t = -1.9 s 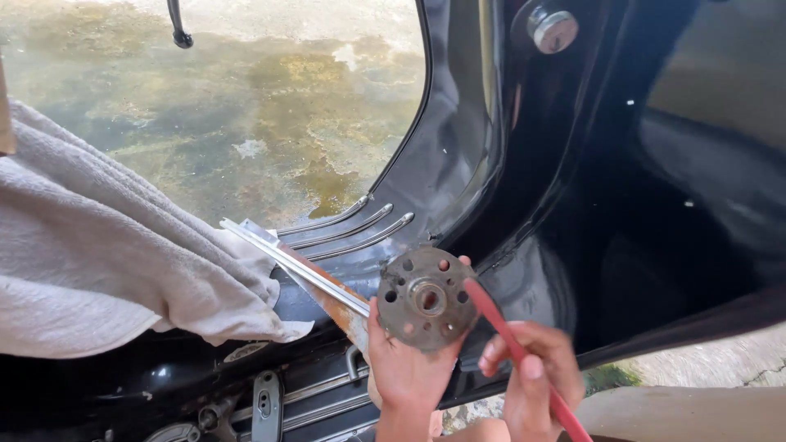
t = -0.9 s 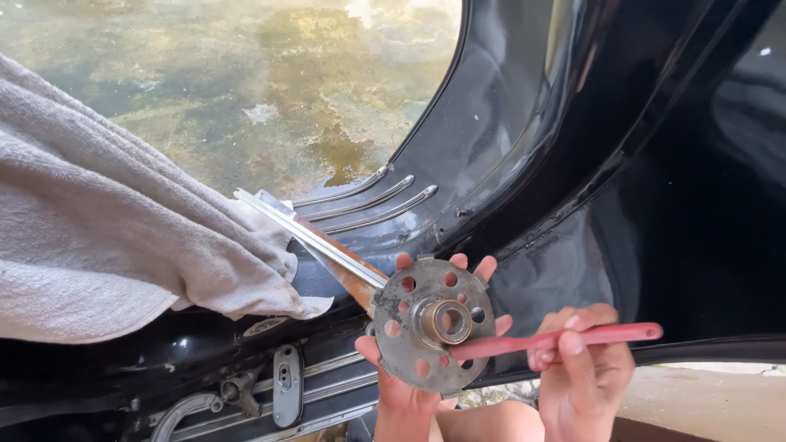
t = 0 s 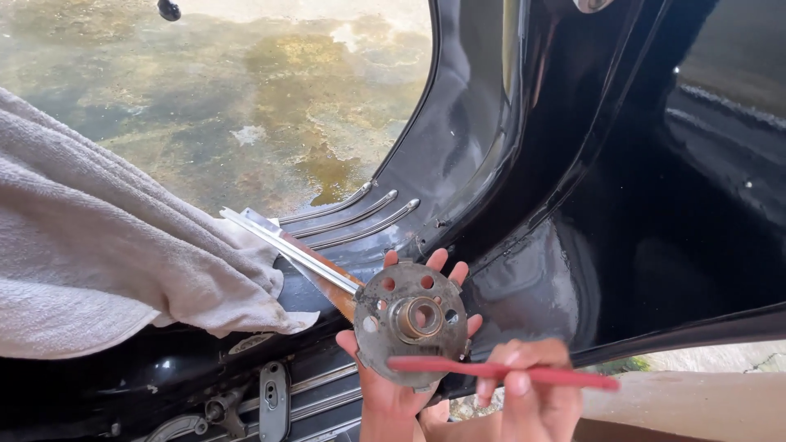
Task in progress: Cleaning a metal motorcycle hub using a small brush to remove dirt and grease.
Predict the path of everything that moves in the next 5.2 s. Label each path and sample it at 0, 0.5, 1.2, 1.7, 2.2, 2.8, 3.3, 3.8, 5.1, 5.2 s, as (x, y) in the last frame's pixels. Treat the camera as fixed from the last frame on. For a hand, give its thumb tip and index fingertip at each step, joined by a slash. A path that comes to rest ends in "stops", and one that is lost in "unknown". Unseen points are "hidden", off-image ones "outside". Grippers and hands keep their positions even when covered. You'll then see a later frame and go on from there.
round perforated metal hub plate: (410, 323) (413, 328) (430, 345) (435, 343) (426, 333) (478, 341) (465, 340) (419, 308) (457, 170) (448, 184)
red toothbrush: (501, 371) (516, 383) (549, 365) (514, 375) (518, 381) (551, 363) (540, 359) (527, 342) (572, 166) (545, 172)
left hand: (337, 339)/(387, 257) (339, 339)/(391, 267) (354, 361)/(410, 272) (360, 357)/(416, 261) (362, 358)/(432, 269) (449, 383)/(470, 267) (427, 371)/(468, 272) (410, 308)/(386, 273) (364, 159)/(409, 126) (349, 185)/(402, 143)
right hand: (516, 371)/(511, 359) (521, 381)/(533, 377) (592, 371)/(577, 359) (545, 371)/(532, 362) (554, 389)/(534, 376) (591, 358)/(573, 356) (580, 359)/(563, 354) (572, 369)/(538, 351) (571, 188)/(581, 163) (545, 200)/(554, 173)

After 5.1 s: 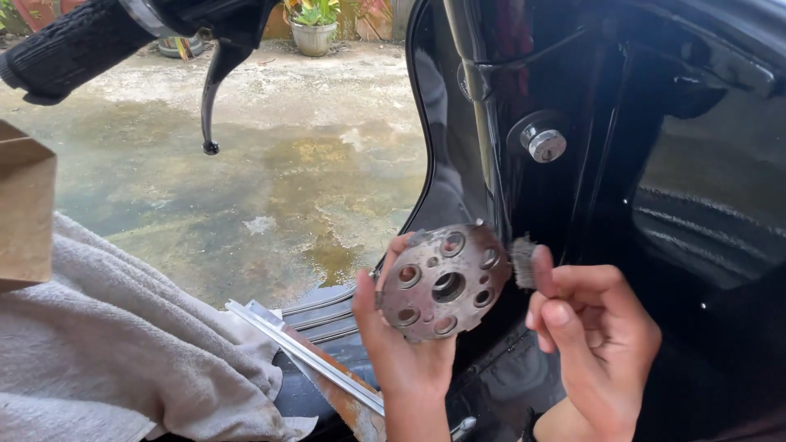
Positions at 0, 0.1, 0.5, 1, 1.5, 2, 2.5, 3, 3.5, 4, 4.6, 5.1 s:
round perforated metal hub plate: (445, 284) (439, 285) (452, 302) (478, 299) (480, 303) (465, 297) (457, 305) (437, 302) (441, 300) (437, 297) (425, 302) (429, 292)
red toothbrush: (544, 282) (523, 283) (503, 317) (517, 305) (530, 312) (479, 332) (498, 314) (499, 312) (482, 343) (516, 308) (517, 320) (508, 312)
left hand: (363, 274)/(403, 244) (349, 288)/(398, 246) (394, 309)/(429, 260) (440, 315)/(472, 262) (444, 321)/(475, 278) (428, 310)/(459, 274) (426, 320)/(445, 278) (382, 311)/(417, 278) (363, 309)/(417, 272) (355, 326)/(416, 274) (333, 340)/(403, 270) (352, 324)/(402, 259)
right hand: (545, 302)/(551, 282) (525, 308)/(530, 286) (496, 321)/(514, 311) (514, 314)/(516, 302) (518, 320)/(546, 296) (466, 346)/(478, 329) (485, 327)/(500, 307) (493, 311)/(502, 290) (472, 359)/(478, 341) (488, 328)/(505, 313) (477, 347)/(501, 328) (464, 336)/(487, 320)

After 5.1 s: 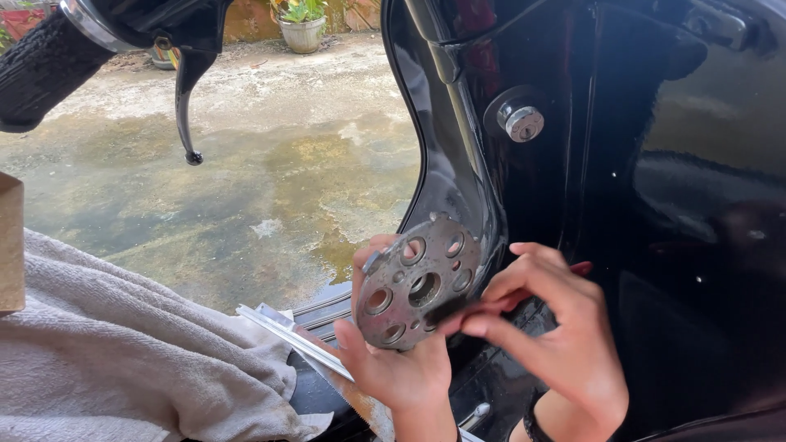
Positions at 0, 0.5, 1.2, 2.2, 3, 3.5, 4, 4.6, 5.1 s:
round perforated metal hub plate: (419, 285) (426, 273) (395, 300) (414, 327) (366, 352) (319, 375) (326, 374) (361, 422) (355, 418)
red toothbrush: (510, 298) (512, 290) (471, 346) (461, 358) (443, 335) (400, 392) (410, 417) outside (416, 401)
left hand: (335, 326)/(388, 251) (386, 289)/(374, 248) (328, 305)/(339, 243) (423, 335)/(383, 274) (290, 345)/(318, 275) (270, 355)/(281, 302) (256, 358)/(277, 306) (300, 381)/(331, 346) (303, 402)/(338, 355)
right hand: (465, 327)/(488, 309) (476, 308)/(504, 287) (459, 360)/(454, 349) (446, 381)/(451, 363) (423, 332)/(439, 331) (388, 393)/(389, 380) (399, 414)/(399, 399) outside/(440, 440) (413, 407)/(411, 396)

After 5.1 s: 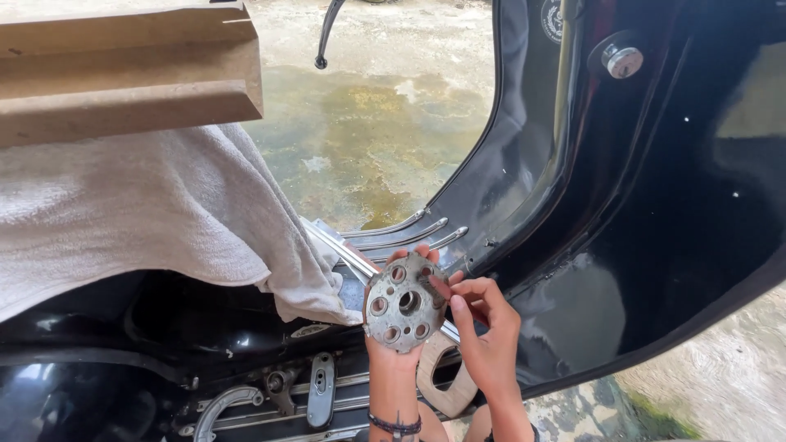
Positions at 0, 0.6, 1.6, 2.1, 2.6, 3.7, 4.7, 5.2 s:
round perforated metal hub plate: (407, 302) (414, 307) (418, 313) (432, 290) (435, 300) (446, 299) (418, 287) (416, 292)
red toothbrush: (457, 300) (443, 313) (438, 333) (478, 285) (449, 319) (449, 319) (437, 307) (434, 326)
left hand: (369, 281)/(399, 254) (377, 286)/(415, 261) (380, 287)/(420, 266) (402, 257)/(435, 240) (404, 277)/(435, 259) (427, 279)/(465, 265) (383, 269)/(412, 240) (385, 281)/(417, 239)
right hand: (454, 304)/(454, 295) (440, 321)/(445, 311) (433, 344)/(434, 332) (468, 290)/(469, 278) (447, 329)/(442, 312) (446, 333)/(447, 311) (432, 316)/(427, 298) (427, 335)/(428, 323)

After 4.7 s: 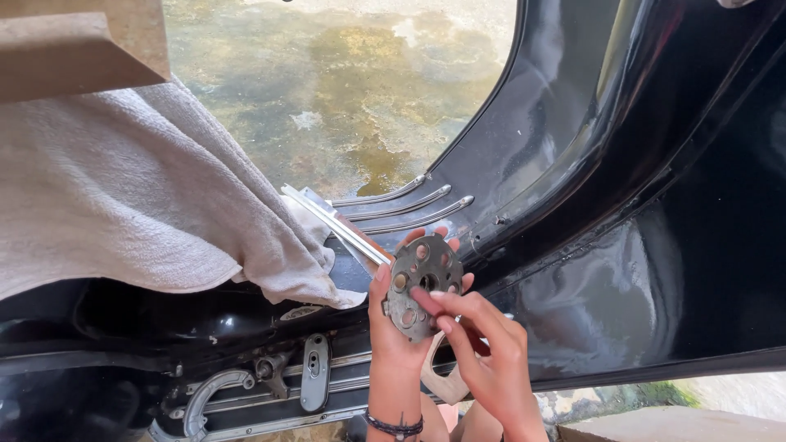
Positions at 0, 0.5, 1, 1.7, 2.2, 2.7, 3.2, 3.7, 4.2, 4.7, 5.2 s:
round perforated metal hub plate: (424, 287) (422, 297) (417, 300) (417, 299) (419, 302) (416, 305) (419, 304) (414, 306) (413, 306) (416, 304) (426, 310)
red toothbrush: (447, 314) (443, 335) (424, 360) (429, 354) (455, 332) (416, 365) (456, 333) (434, 346) (423, 360) (460, 327) (454, 334)
left hand: (383, 267)/(418, 231) (384, 286)/(424, 232) (372, 303)/(413, 236) (369, 294)/(417, 242) (376, 291)/(424, 241) (370, 290)/(422, 245) (378, 292)/(424, 246) (370, 293)/(418, 247) (366, 293)/(415, 246) (373, 290)/(420, 247) (393, 295)/(445, 256)
right hand: (441, 324)/(435, 304) (434, 346)/(436, 332) (427, 372)/(427, 360) (430, 364)/(431, 352) (449, 338)/(448, 328) (418, 376)/(416, 361) (453, 340)/(453, 330) (433, 358)/(432, 346) (424, 373)/(424, 358) (454, 334)/(456, 325) (448, 340)/(447, 331)

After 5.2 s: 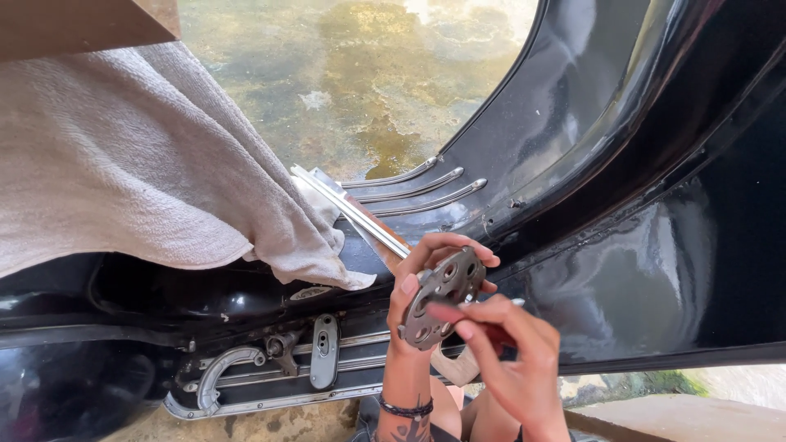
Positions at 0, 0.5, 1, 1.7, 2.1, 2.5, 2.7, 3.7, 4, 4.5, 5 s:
red toothbrush: (469, 322) (457, 325) (485, 305) (481, 312) (479, 314) (500, 310) (473, 329) (476, 316) (490, 303) (463, 316) (482, 309)
left hand: (410, 280)/(463, 242) (402, 280)/(459, 243) (401, 283)/(457, 245) (397, 282)/(451, 243) (404, 283)/(457, 243) (433, 289)/(475, 247) (434, 287)/(476, 245) (417, 284)/(472, 251) (401, 283)/(461, 247) (389, 278)/(448, 243) (382, 278)/(441, 241)
right hand: (463, 328)/(462, 319) (454, 336)/(454, 323) (482, 313)/(483, 304) (476, 317)/(477, 309) (474, 321)/(475, 312) (488, 314)/(493, 301) (464, 335)/(468, 323) (469, 323)/(474, 310) (481, 309)/(486, 299) (458, 324)/(458, 317) (476, 311)/(477, 302)

